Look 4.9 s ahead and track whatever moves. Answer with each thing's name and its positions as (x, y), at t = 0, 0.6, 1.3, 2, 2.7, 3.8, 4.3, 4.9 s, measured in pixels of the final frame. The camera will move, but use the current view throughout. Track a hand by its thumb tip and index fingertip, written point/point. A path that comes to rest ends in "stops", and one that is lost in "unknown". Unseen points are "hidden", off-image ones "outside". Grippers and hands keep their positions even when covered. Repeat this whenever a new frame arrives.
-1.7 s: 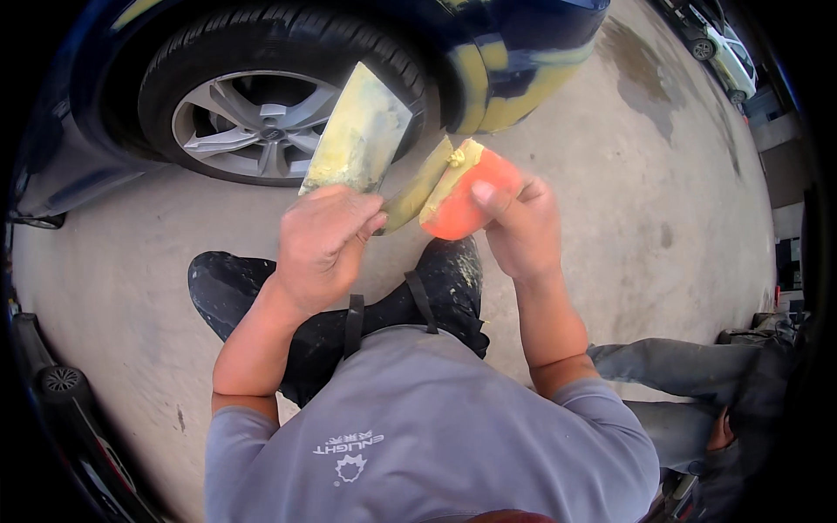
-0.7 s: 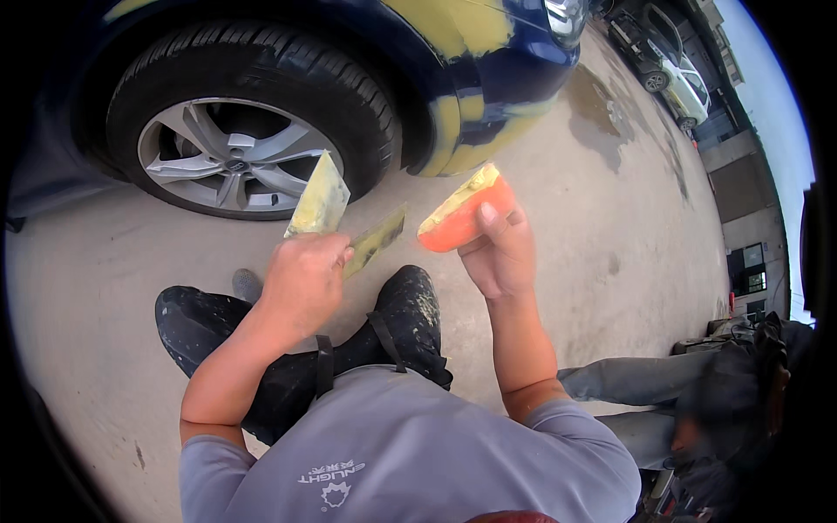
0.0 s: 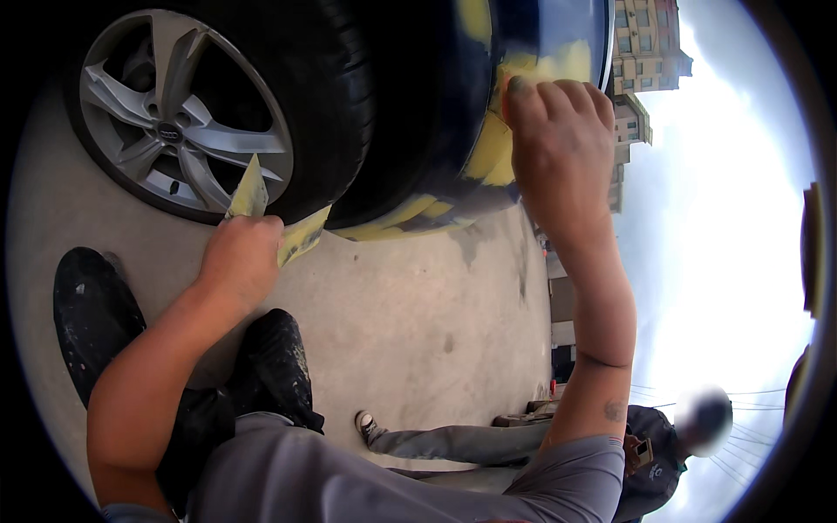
orange plastic spreader: (507, 97) (503, 105) (476, 186) (506, 81) (512, 54) (483, 162) (463, 196) (494, 94)
large shiny metal scraper: (249, 192) (274, 203) (265, 205) (267, 200) stops
dark putty-covered metal scraper: (303, 235) (328, 250) (318, 252) (320, 247) (317, 244) (313, 250) (311, 254) (314, 246)
left hand: (276, 237)/(268, 244) (290, 259)/(290, 259) (290, 256)/(281, 262) (292, 251)/(285, 255) (288, 250)/(280, 254) (285, 250)/(275, 257) (285, 256)/(280, 254) (287, 249)/(276, 254)
right hand: (524, 108)/(522, 97) (516, 133)/(504, 120) (477, 207)/(473, 196) (526, 106)/(506, 91) (541, 78)/(516, 59) (487, 189)/(480, 177) (473, 221)/(465, 209) (510, 123)/(499, 114)

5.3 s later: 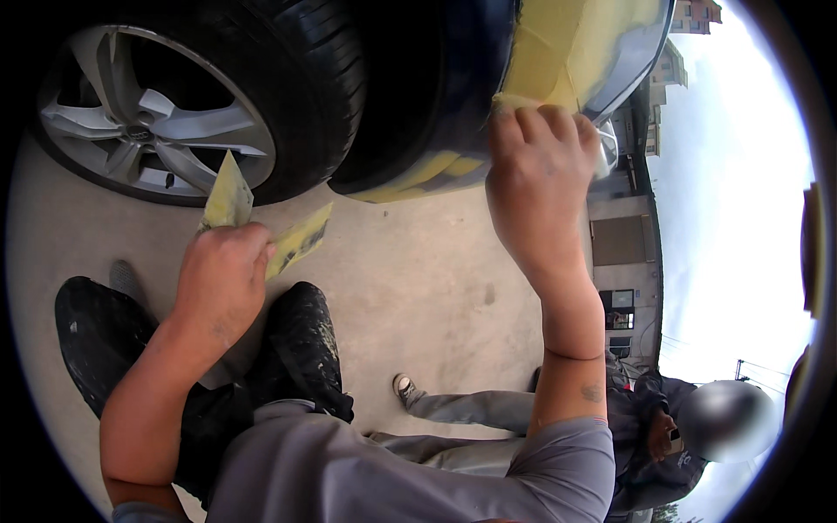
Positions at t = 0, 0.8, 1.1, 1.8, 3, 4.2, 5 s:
orange plastic spreader: (515, 103) (524, 61) (528, 41) (515, 156) (531, 183) outside (530, 141)
large shiny metal scraper: (228, 195) (235, 191) (230, 193) (229, 194) (261, 161) (264, 155) (251, 163)
dark putty-covered metal scraper: (299, 241) (311, 235) (307, 236) (299, 237) (315, 208) (317, 214) (294, 216)
left hand: (266, 250)/(261, 247) (277, 241)/(265, 248) (274, 244)/(265, 247) (263, 240)/(260, 237) (256, 207)/(267, 203) (268, 218)/(272, 215) (247, 219)/(252, 211)
right hand: (513, 141)/(508, 126) outside (550, 88)/(534, 76) (515, 167)/(505, 145) (527, 198)/(523, 157) (614, 1)/outside (513, 169)/(506, 154)

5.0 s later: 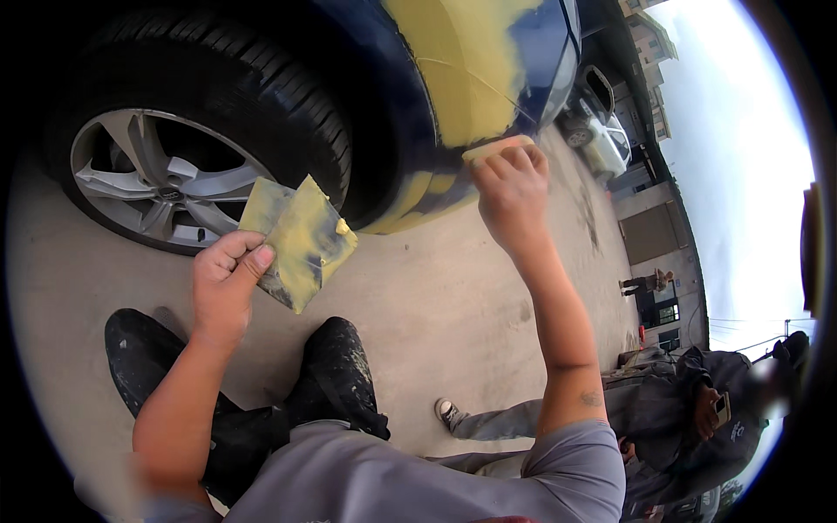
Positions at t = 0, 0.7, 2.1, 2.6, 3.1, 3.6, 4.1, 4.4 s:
orange plastic spreader: (497, 149) (479, 183) (279, 246) (278, 289) (124, 263) (125, 328) (127, 289) (131, 307)
large shiny metal scraper: (265, 207) hidden (301, 218) (427, 193) (488, 135) (482, 120) (477, 123) (474, 119)
dark putty-covered metal scraper: (305, 245) (272, 240) (297, 310) (294, 353) (148, 313) (145, 333) (144, 301) (149, 318)
left hand: (267, 250)/(271, 245) (247, 242)/(253, 237) (262, 305)/(267, 292) (261, 338)/(263, 324) (126, 324)/(127, 309) (134, 339)/(137, 335) (132, 303)/(135, 301) (137, 319)/(141, 318)
right hand: (488, 177)/(478, 165) (486, 182)/(485, 171) (309, 249)/(299, 263) (447, 203)/(428, 193) (515, 151)/(500, 132) (510, 138)/(499, 122) (515, 136)/(496, 123) (517, 135)/(494, 116)

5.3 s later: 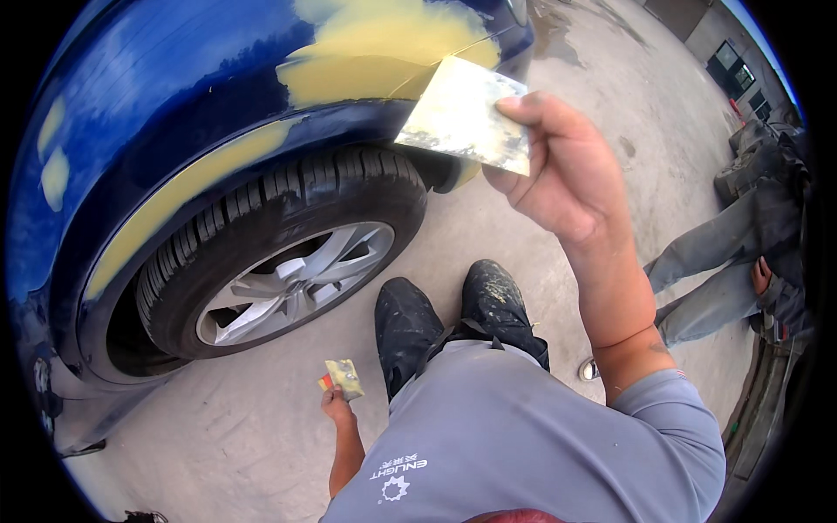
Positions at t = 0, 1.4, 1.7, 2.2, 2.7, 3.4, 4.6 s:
orange plastic spreader: (326, 382) (331, 387) (328, 386) (332, 310) (343, 294) (360, 302) (367, 303)
large shiny metal scraper: (464, 115) (395, 182) (400, 188) (437, 301) (498, 229) (427, 107) (434, 97)
dark putty-covered metal scraper: (345, 378) (349, 383) (346, 381) (343, 340) (353, 326) (372, 332) (380, 332)
left hand: (338, 387)/(339, 384) (341, 391)/(344, 390) (338, 391)/(340, 388) (331, 349)/(336, 337) (341, 336)/(346, 323) (359, 340)/(367, 330) (366, 342)/(370, 329)
right hand: (514, 97)/(483, 93) (438, 163)/(404, 176) (431, 171)/(407, 189) (450, 267)/(425, 283) (510, 222)/(492, 210) (463, 129)/(463, 111) (479, 125)/(488, 131)

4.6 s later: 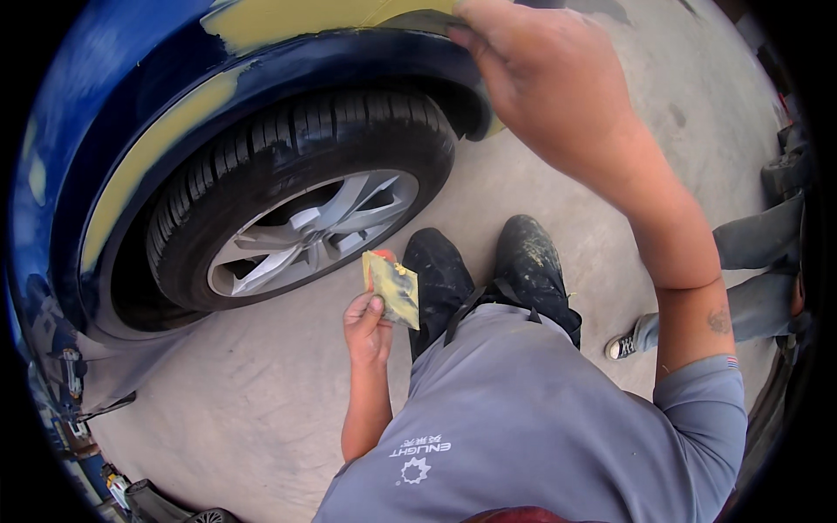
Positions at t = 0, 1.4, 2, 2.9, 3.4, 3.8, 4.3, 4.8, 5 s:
orange plastic spreader: (382, 258) (539, 258) (369, 411) (125, 394) (231, 306) (297, 298) (309, 298) stops
large shiny metal scraper: (425, 22) hidden (488, 292) (339, 317) (256, 305) (78, 208) (61, 146) hidden (61, 109)
dark putty-covered metal scraper: (394, 289) (568, 287) (413, 378) (149, 370) (263, 320) (323, 323) (332, 320) stops
left hand: (377, 299)/(384, 285) (544, 300)/(542, 290) (417, 412)/(408, 401) (164, 399)/(156, 390) (249, 335)/(243, 326) (301, 327)/(300, 320) (314, 326)/(312, 321) stops
right hand: (487, 53)/(500, 61) (546, 248)/(526, 238) (489, 303)/(479, 294) (333, 316)/(327, 295) (239, 303)/(240, 268) (100, 230)/(74, 217) (55, 154)/(61, 137) unknown

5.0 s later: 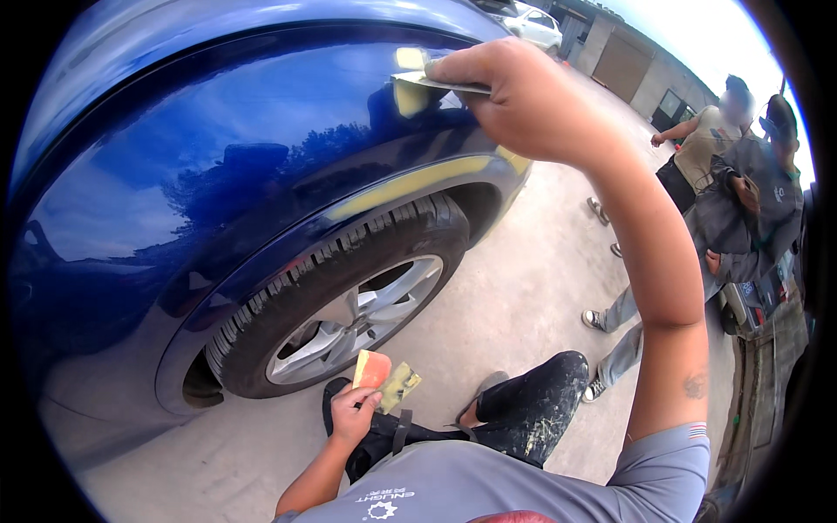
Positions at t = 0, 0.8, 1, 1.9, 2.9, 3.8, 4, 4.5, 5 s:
orange plastic spreader: (373, 371) (348, 359) (321, 348) (304, 368) (302, 379) (305, 376) (306, 377) (313, 372) (316, 369)
large shiny metal scraper: (439, 82) (498, 229) (452, 343) (430, 358) (388, 212) (411, 213) (415, 194) (425, 191) (431, 208)
dark putty-covered metal scraper: (399, 386) (383, 368) (371, 350) (360, 369) (343, 382) (344, 380) (343, 383) (351, 379) (353, 376)
left hand: (379, 397)/(375, 392) (367, 387)/(363, 382) (358, 379)/(349, 369) (348, 396)/(336, 384) (329, 405)/(321, 399) (329, 401)/(325, 393) (328, 403)/(324, 396) (336, 400)/(332, 392) (337, 394)/(335, 388)
right hand: (479, 82)/(431, 66) (494, 238)/(479, 219) (446, 348)/(438, 330) (428, 365)/(419, 353) (372, 245)/(369, 228) (406, 242)/(396, 225) (406, 222)/(401, 210) (422, 225)/(412, 204) (429, 234)/(419, 215)

